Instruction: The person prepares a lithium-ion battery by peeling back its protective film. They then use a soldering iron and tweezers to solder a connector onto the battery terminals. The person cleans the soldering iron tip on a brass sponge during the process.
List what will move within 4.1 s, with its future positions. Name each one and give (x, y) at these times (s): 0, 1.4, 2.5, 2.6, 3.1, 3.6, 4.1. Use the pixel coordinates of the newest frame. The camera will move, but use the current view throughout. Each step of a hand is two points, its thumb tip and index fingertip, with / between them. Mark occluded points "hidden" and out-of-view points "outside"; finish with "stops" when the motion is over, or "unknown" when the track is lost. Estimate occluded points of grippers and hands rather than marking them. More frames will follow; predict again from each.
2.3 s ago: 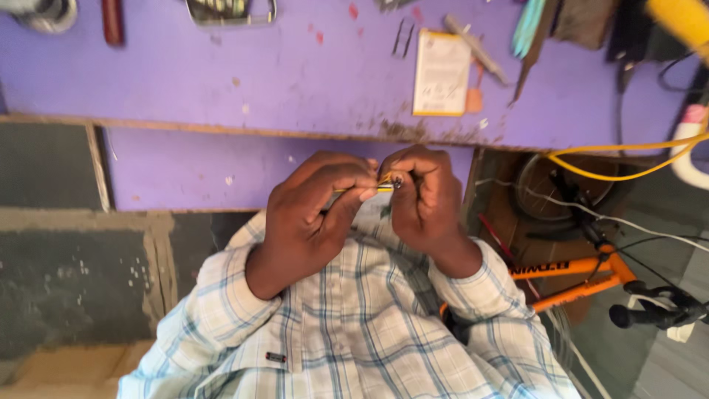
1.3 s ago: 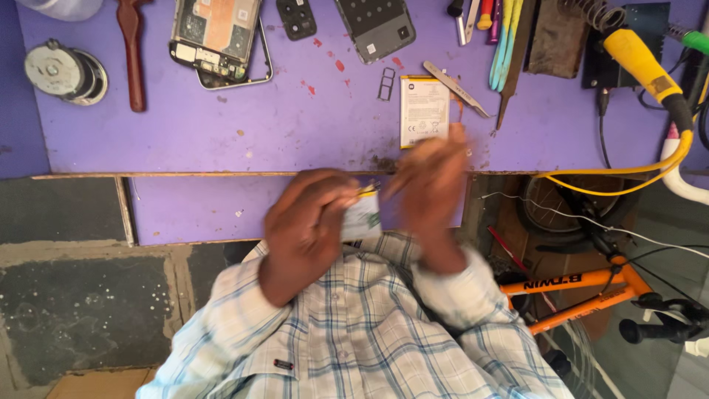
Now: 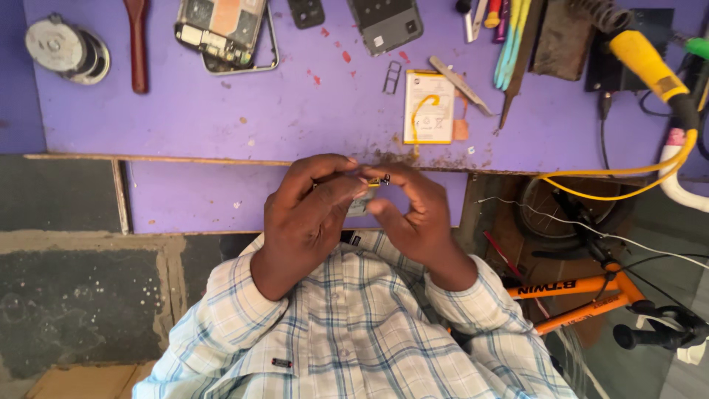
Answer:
white battery with green sticker: (359, 199) (359, 199) (379, 213) (379, 214) (373, 217) stops
left hand: (355, 188)/(358, 181) (370, 204)/(380, 193) (382, 198)/(388, 187) (372, 203)/(392, 193) (368, 207)/(389, 195) (372, 210)/(388, 199) (359, 214)/(390, 197)
right hand: (370, 201)/(369, 172) (404, 188)/(403, 181) (413, 196)/(419, 155) (419, 190)/(409, 166) (398, 206)/(396, 190) (409, 200)/(394, 192) (411, 191)/(395, 194)

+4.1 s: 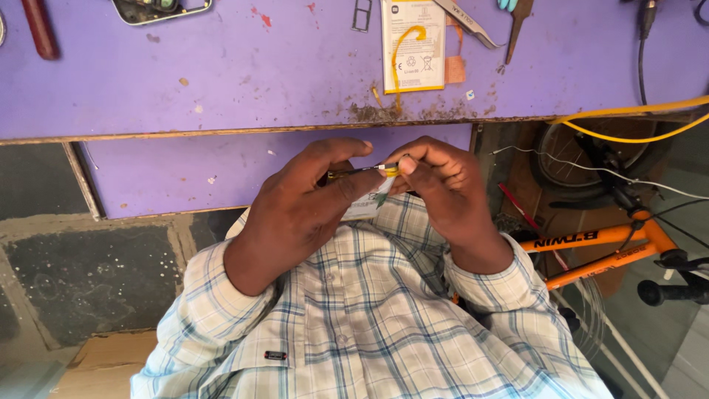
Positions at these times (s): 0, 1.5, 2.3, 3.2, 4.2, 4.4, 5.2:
white battery with green sticker: (363, 201) (357, 183) (352, 183) (348, 170) (347, 180) (342, 181) (331, 200)
wide yellow film strip: hidden hidden hidden hidden hidden (347, 160) (329, 159)
left hand: (344, 194)/(376, 174) (360, 202)/(376, 184) (346, 165)/(344, 147) (327, 165)/(332, 159) (323, 166)/(308, 163) (319, 166)/(303, 156) (325, 168)/(315, 157)
right hand: (406, 162)/(389, 165) (388, 176)/(379, 170) (369, 170)/(369, 161) (376, 168)/(378, 157) (377, 174)/(385, 150) (376, 166)/(393, 135) (345, 156)/(339, 145)

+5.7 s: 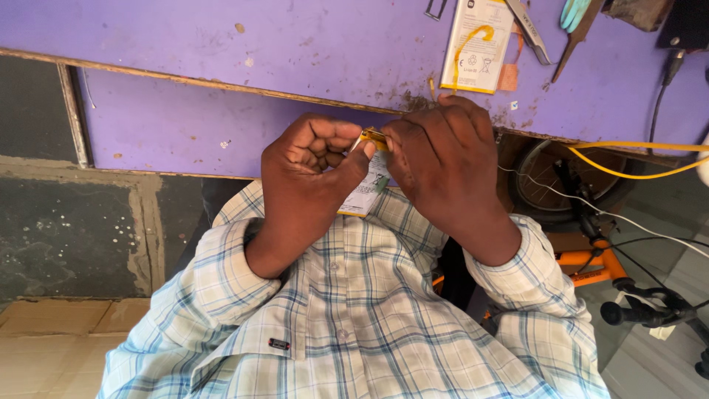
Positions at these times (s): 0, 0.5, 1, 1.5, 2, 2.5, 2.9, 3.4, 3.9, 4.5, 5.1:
white battery with green sticker: (369, 182) (371, 183) (371, 177) (376, 177) (377, 184) (384, 192) (386, 193) (384, 189) (382, 193) stops
wide yellow film strip: (374, 142) (378, 147) (364, 141) (387, 159) (391, 162) (398, 173) (398, 176) (395, 173) (396, 175) stops
left hand: (367, 150)/(357, 132) (367, 154)/(359, 133) (376, 146)/(373, 165) (378, 158)/(387, 156) (382, 164)/(390, 157) (389, 175)/(399, 159) (387, 176)/(398, 167) (383, 174)/(394, 162) (388, 178)/(393, 147) (383, 177)/(389, 160) (383, 179)/(389, 162)
right hand: (391, 139)/(394, 128) (392, 146)/(397, 136) (387, 139)/(389, 130) (406, 131)/(402, 121) (404, 146)/(406, 125) (417, 150)/(419, 138) (443, 141)/(426, 131) (447, 156)/(423, 158) (416, 161)/(418, 168) (427, 155)/(417, 170) (427, 156)/(423, 175)

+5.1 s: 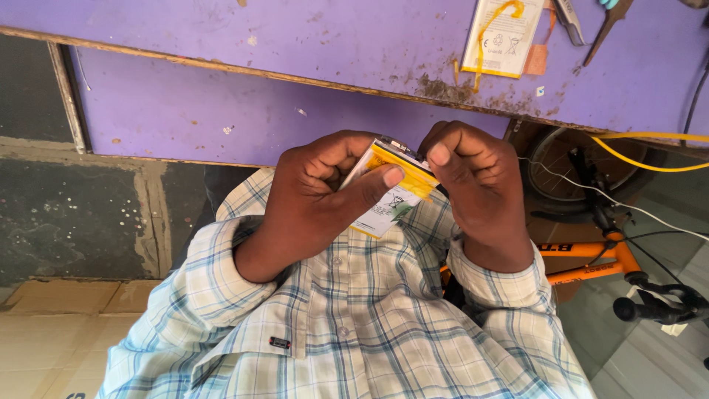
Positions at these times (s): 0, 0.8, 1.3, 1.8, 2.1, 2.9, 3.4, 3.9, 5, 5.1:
white battery with green sticker: (388, 191) (357, 154) (391, 96) (394, 107) (392, 116) (383, 116) (379, 119) (379, 123) (384, 114) (385, 112)
wide yellow film strip: (404, 174) (371, 136) (406, 74) (411, 81) (408, 93) (404, 94) (397, 97) (398, 101) (398, 94) (399, 93)
left hand: (392, 174)/(399, 156) (360, 132)/(371, 113) (394, 72)/(374, 19) (399, 82)/(373, 26) (393, 93)/(372, 37) (390, 93)/(370, 34) (386, 95)/(366, 38) (388, 98)/(368, 41) (388, 89)/(367, 30) (388, 91)/(368, 32)
right hand: (441, 150)/(435, 169) (633, 89)/(617, 87) (625, 123)/(618, 101) (615, 108)/(596, 105) (611, 119)/(595, 118) (618, 110)/(596, 116) (613, 117)/(598, 121) (613, 112)/(597, 115) (515, 150)/(530, 144) (443, 167)/(487, 139)

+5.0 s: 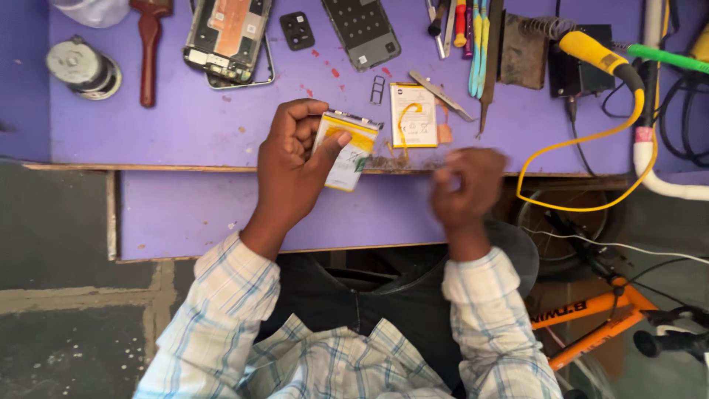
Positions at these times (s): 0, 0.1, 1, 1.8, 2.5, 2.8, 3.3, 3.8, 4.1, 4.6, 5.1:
white battery with green sticker: (346, 152) (345, 152) (353, 152) (360, 158) (356, 161) (351, 156) (365, 183) (321, 137) (329, 134) (317, 127) (317, 127)
wide yellow film strip: (351, 137) (352, 136) (359, 135) (362, 119) (370, 120) (388, 129) (376, 126) (349, 185) (339, 178) (346, 185) (354, 192)
left hand: (344, 135)/(325, 106) (344, 136)/(326, 107) (351, 134)/(333, 108) (349, 121)/(341, 105) (362, 126)/(356, 110) (380, 144)/(358, 117) (374, 132)/(355, 122) (312, 97)/(301, 81) (318, 101)/(310, 96) (350, 171)/(336, 157) (347, 207)/(343, 200)
right hand: (441, 163)/(451, 159) (395, 180)/(417, 156) (359, 174)/(403, 128) (366, 158)/(392, 134) (370, 142)/(381, 134) (387, 132)/(391, 134) (389, 136)/(396, 130) (363, 194)/(366, 189) (349, 188)/(348, 183) (348, 204)/(357, 196) (364, 197)/(371, 195)

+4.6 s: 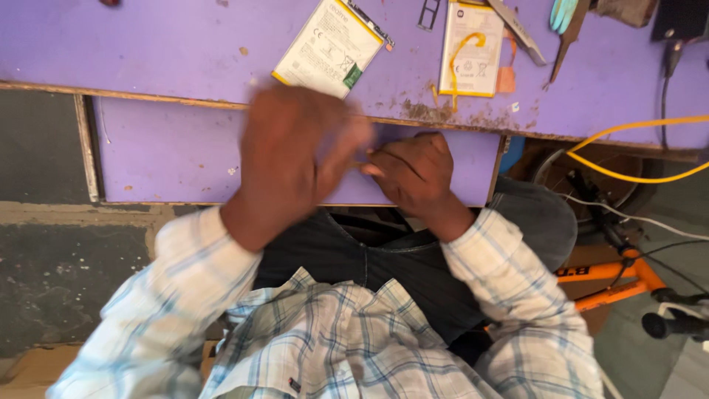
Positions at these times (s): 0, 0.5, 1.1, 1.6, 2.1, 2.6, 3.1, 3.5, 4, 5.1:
white battery with green sticker: (330, 51) (330, 51) (330, 51) (330, 51) (330, 51) (330, 51) (330, 51) (330, 51) (330, 51) (349, 58)
wide yellow film strip: (359, 146) (369, 162) (362, 165) (365, 165) (345, 140) (339, 133) (343, 133) (342, 136) (352, 137) (352, 137)
left hand: (366, 134)/(350, 114) (358, 174)/(353, 164) (346, 169)/(347, 161) (349, 174)/(348, 162) (319, 147)/(310, 133) (323, 161)/(333, 129) (333, 161)/(335, 132) (333, 166)/(331, 133) (356, 128)/(304, 75) (353, 94)/outside
right hand: (359, 166)/(371, 157) (381, 164)/(390, 160) (372, 161)/(377, 158) (372, 165)/(373, 152) (369, 148)/(360, 137) (367, 148)/(351, 136) (372, 151)/(355, 137) (386, 155)/(356, 133) (381, 173)/(372, 172) (459, 99)/(454, 96)

